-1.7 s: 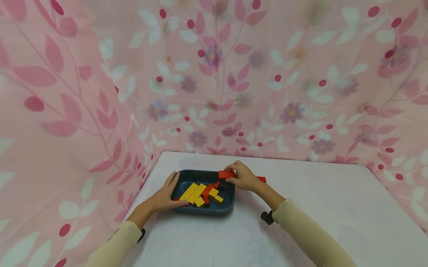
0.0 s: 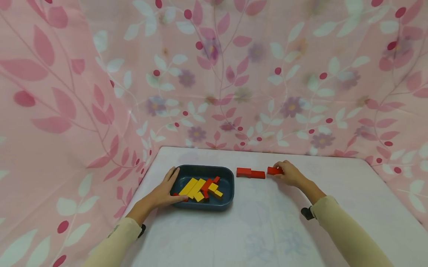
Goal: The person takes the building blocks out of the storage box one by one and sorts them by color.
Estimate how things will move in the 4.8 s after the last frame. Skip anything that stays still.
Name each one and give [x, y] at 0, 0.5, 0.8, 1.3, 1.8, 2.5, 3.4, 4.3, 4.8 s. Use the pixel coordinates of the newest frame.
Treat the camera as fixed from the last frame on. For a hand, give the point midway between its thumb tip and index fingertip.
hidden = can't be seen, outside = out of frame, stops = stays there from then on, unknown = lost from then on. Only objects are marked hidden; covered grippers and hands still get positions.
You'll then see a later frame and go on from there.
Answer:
right hand: [274, 173] [276, 177] [275, 177] [276, 177] [275, 177] [275, 178] [274, 177] [273, 165] [254, 167]

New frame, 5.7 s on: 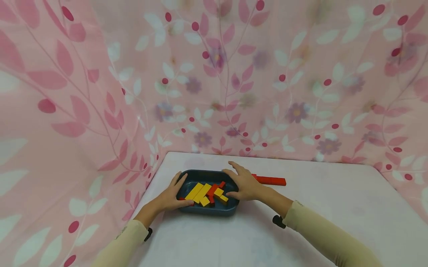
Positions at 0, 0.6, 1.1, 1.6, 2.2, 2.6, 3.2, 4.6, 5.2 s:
red rectangular block: [213, 190] [213, 190] [210, 191] [207, 193] [206, 194] [207, 193] [206, 191] [207, 180] [211, 176]
right hand: [222, 182] [209, 190] [208, 193] [206, 195] [204, 195] [205, 195] [203, 193] [202, 182] [205, 179]

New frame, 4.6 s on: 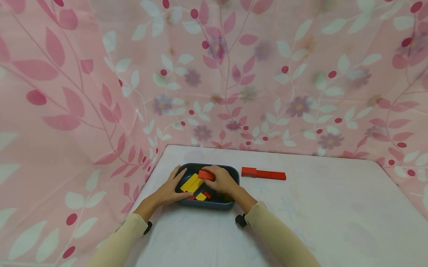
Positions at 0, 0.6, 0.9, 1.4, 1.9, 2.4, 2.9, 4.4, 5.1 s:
red rectangular block: [207, 175] [211, 171] [211, 172] [216, 174] [224, 178] [240, 177] [256, 178] [295, 176] [292, 175]
right hand: [201, 177] [204, 174] [203, 174] [208, 177] [217, 181] [232, 180] [251, 181] [292, 179] [290, 176]

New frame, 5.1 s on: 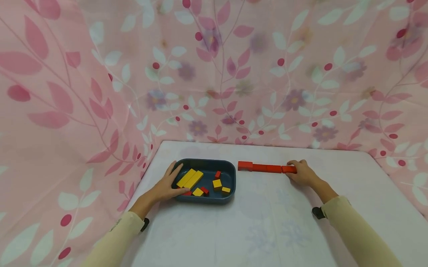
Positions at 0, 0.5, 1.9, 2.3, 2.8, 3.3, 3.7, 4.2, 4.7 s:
right hand: [286, 170] [285, 171] [290, 166] [280, 167] [270, 170] [260, 173] [249, 173] [231, 176] [210, 179]

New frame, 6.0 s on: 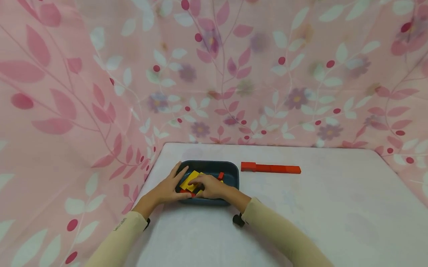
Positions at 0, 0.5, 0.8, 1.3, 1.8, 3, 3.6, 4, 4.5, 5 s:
red rectangular block: [188, 193] [188, 193] [188, 193] [188, 192] [188, 191] [189, 182] [194, 178] [199, 177] [208, 178] [221, 174]
right hand: [189, 193] [189, 195] [188, 195] [187, 195] [186, 195] [188, 185] [192, 180] [198, 180] [207, 180] [220, 176]

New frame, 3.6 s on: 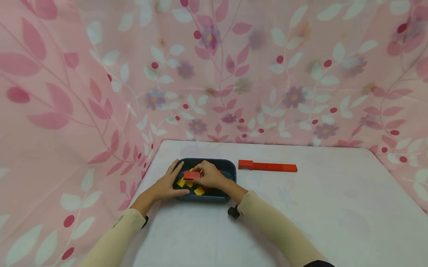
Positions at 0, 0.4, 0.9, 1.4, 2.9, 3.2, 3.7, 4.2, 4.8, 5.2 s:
red rectangular block: [192, 175] [197, 175] [206, 175] [218, 171] [279, 166] [288, 163] [303, 164] [305, 167] stops
right hand: [190, 178] [195, 178] [204, 178] [218, 174] [278, 168] [289, 166] [303, 167] stops

